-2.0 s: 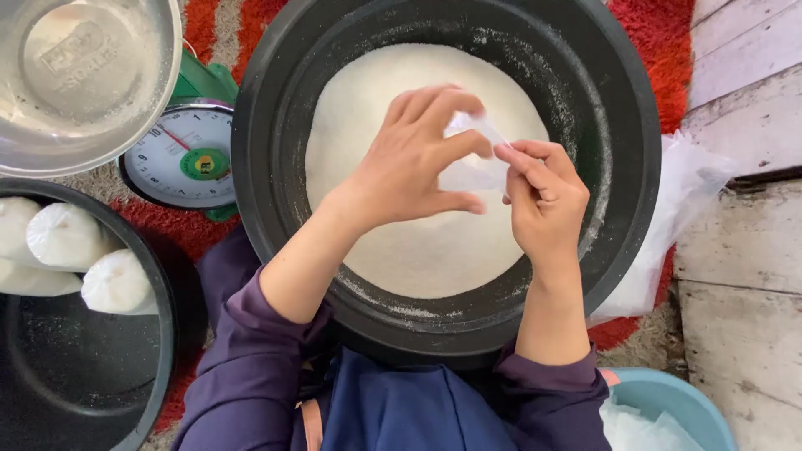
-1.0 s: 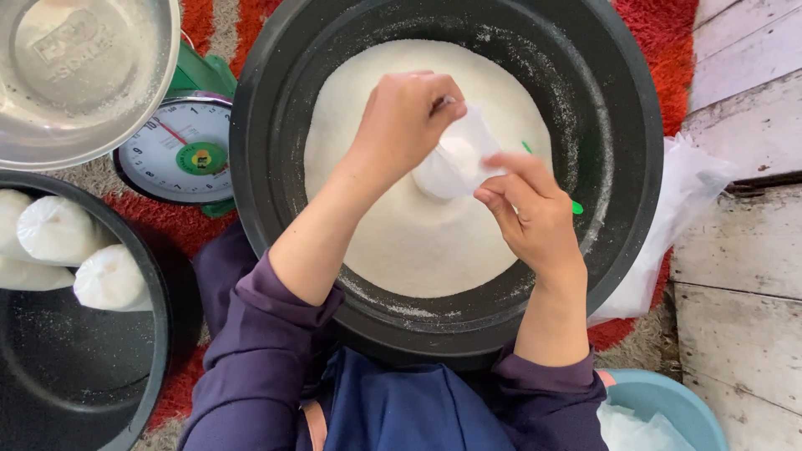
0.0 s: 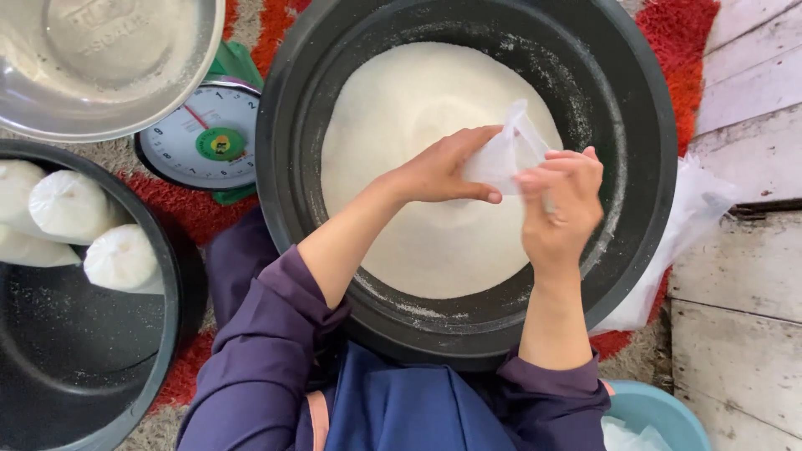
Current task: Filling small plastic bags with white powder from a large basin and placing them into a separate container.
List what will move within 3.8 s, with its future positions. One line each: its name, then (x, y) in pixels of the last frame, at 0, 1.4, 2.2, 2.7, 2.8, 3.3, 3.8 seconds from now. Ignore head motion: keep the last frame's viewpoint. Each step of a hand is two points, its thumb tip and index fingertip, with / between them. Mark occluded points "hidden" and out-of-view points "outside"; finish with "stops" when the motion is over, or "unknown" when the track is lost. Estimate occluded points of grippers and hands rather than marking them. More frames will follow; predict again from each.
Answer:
clear plastic powder bag: (506, 155) (501, 174) (497, 162) (447, 113) (451, 111) (466, 116) (554, 129)
left hand: (497, 205)/(503, 131) (493, 219)/(495, 154) (504, 165)/(498, 161) (405, 72)/(432, 86) (397, 70)/(424, 79) (393, 79)/(415, 82) (487, 128)/(469, 68)
right hand: (516, 172)/(514, 176) (506, 173)/(506, 182) (568, 159)/(566, 167) (520, 158)/(538, 154) (549, 143)/(602, 104) (478, 166)/(482, 152) (635, 151)/(589, 122)

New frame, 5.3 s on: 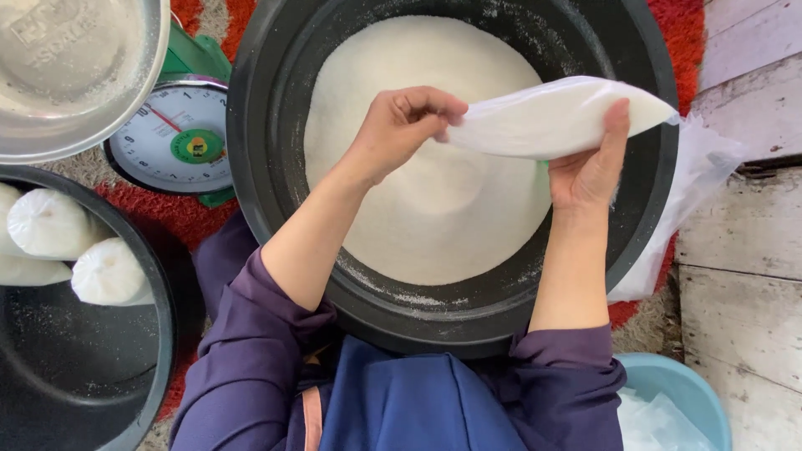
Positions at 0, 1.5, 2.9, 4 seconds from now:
clear plastic powder bag: (558, 118) (584, 125) (581, 134) (589, 137)
left hand: (443, 123)/(462, 112) (459, 115)/(472, 106) stops
right hand: (625, 111)/(595, 94) (680, 144)/(672, 93) (689, 157)/(679, 104) (702, 176)/(705, 102)

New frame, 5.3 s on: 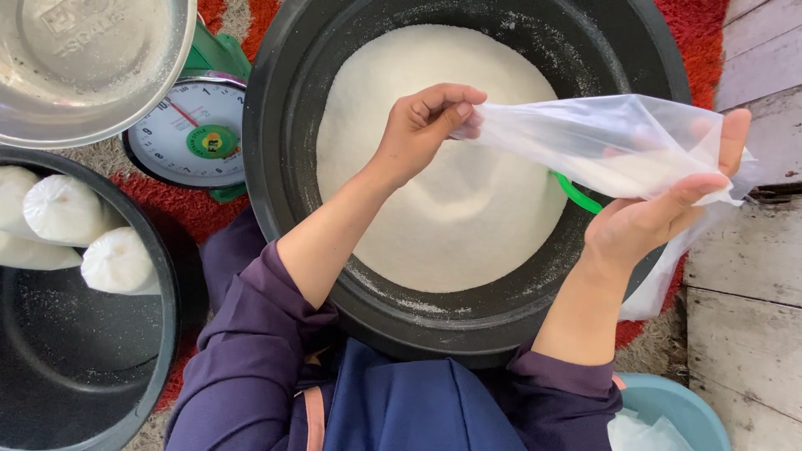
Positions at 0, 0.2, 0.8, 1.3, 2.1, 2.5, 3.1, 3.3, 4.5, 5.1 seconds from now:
clear plastic powder bag: (608, 144) (596, 140) (545, 185) (510, 152) (527, 138) (559, 118) (547, 118) (555, 125) (576, 110) (573, 106)
left hand: (465, 109)/(480, 102) (458, 106)/(470, 96) (446, 114)/(460, 106) (435, 102)/(448, 94) (427, 93)/(440, 86) (423, 78)/(434, 75) (440, 90)/(442, 70) (455, 123)/(456, 90) (459, 100)/(445, 47) (456, 99)/(466, 85)
right hand: (721, 194)/(735, 118) (665, 168)/(707, 112) (650, 205)/(688, 150) (578, 211)/(602, 166) (629, 144)/(638, 138) (701, 80)/(720, 66) (638, 138)/(652, 104) (655, 105)/(662, 115) (712, 96)/(680, 114) (709, 101)/(718, 78)

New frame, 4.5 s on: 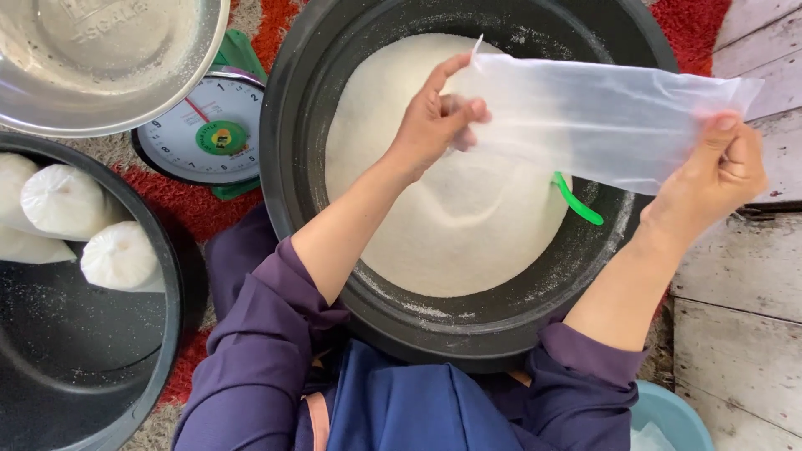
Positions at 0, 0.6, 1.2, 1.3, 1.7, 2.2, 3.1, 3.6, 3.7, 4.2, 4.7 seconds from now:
clear plastic powder bag: (595, 123) (593, 119) (572, 109) (580, 104) (582, 118) (583, 132) (594, 127) (602, 114) (610, 126) (604, 124) (592, 121)
left hand: (483, 107)/(470, 55) (479, 105)/(489, 93) (446, 69)/(465, 55) (448, 68)/(452, 36) (450, 77)/(454, 40) (479, 104)/(496, 85) (477, 107)/(478, 68) (465, 78)/(481, 50) (490, 134)/(500, 90) (489, 117)/(486, 59) (477, 100)/(484, 85)
right hand: (726, 117)/(692, 133) (721, 121)/(730, 101) (675, 121)/(648, 120) (676, 119)/(651, 112) (700, 117)/(674, 158) (677, 134)/(715, 84) (712, 123)/(694, 140) (718, 123)/(704, 143) (716, 124)/(703, 144) (705, 123)/(747, 105) (678, 131)/(682, 132)

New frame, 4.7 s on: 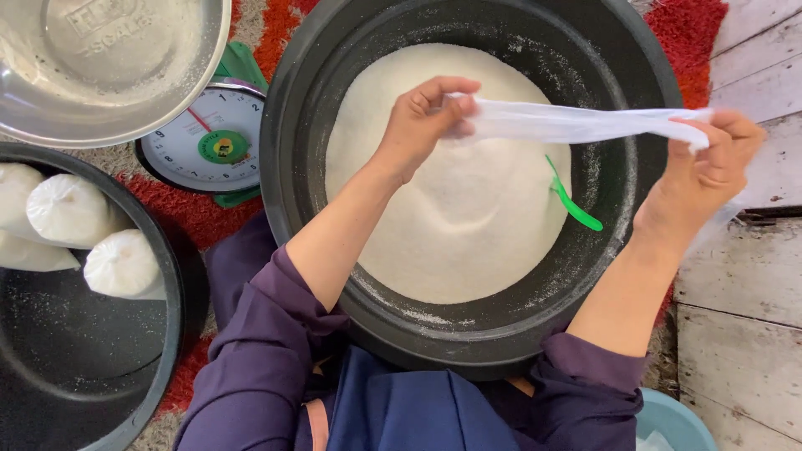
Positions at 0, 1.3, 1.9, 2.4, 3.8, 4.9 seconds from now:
clear plastic powder bag: (579, 123) (595, 147) (630, 156) (801, 200) (702, 194) (702, 194)
green plastic scoop: (569, 205) (569, 205) (569, 205) (569, 205) (452, 111) (527, 181)
left hand: (469, 103)/(476, 88) (467, 113)/(467, 60) (475, 101)/(480, 60) (485, 106)/(483, 128) (458, 86)/(467, 73) (450, 97)/(463, 83)
right hand: (668, 130)/(674, 131) (738, 143)/(704, 170) (782, 153)/(741, 170) (800, 292)/(798, 275) (485, 112)/(468, 102) (553, 190)/(547, 178)

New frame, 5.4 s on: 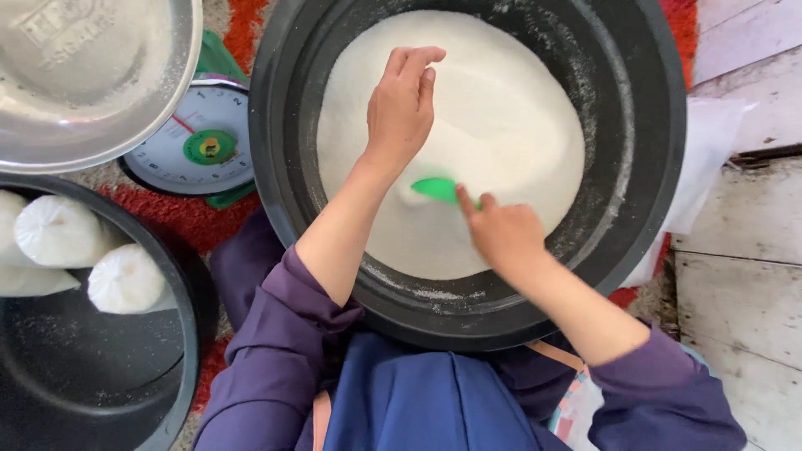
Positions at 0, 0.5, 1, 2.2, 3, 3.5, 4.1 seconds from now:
green plastic scoop: (445, 190) (500, 149) (583, 110) (592, 133) stops
tied plastic powder bag: (130, 281) (130, 281) (130, 281) (130, 281) (93, 289) (14, 363) (450, 125)
left hand: (427, 75)/(441, 59) (428, 76)/(442, 58) (426, 77)/(440, 60) (452, 141)/(470, 119) (140, 304)/(59, 267) (55, 367)/outside (446, 161)/(449, 82)
right hand: (483, 215)/(463, 181) (520, 160)/(513, 138) (611, 130)/(612, 106) (532, 101)/(535, 86) (471, 150)/(487, 86) (492, 132)/(496, 98) (514, 104)/(511, 85)

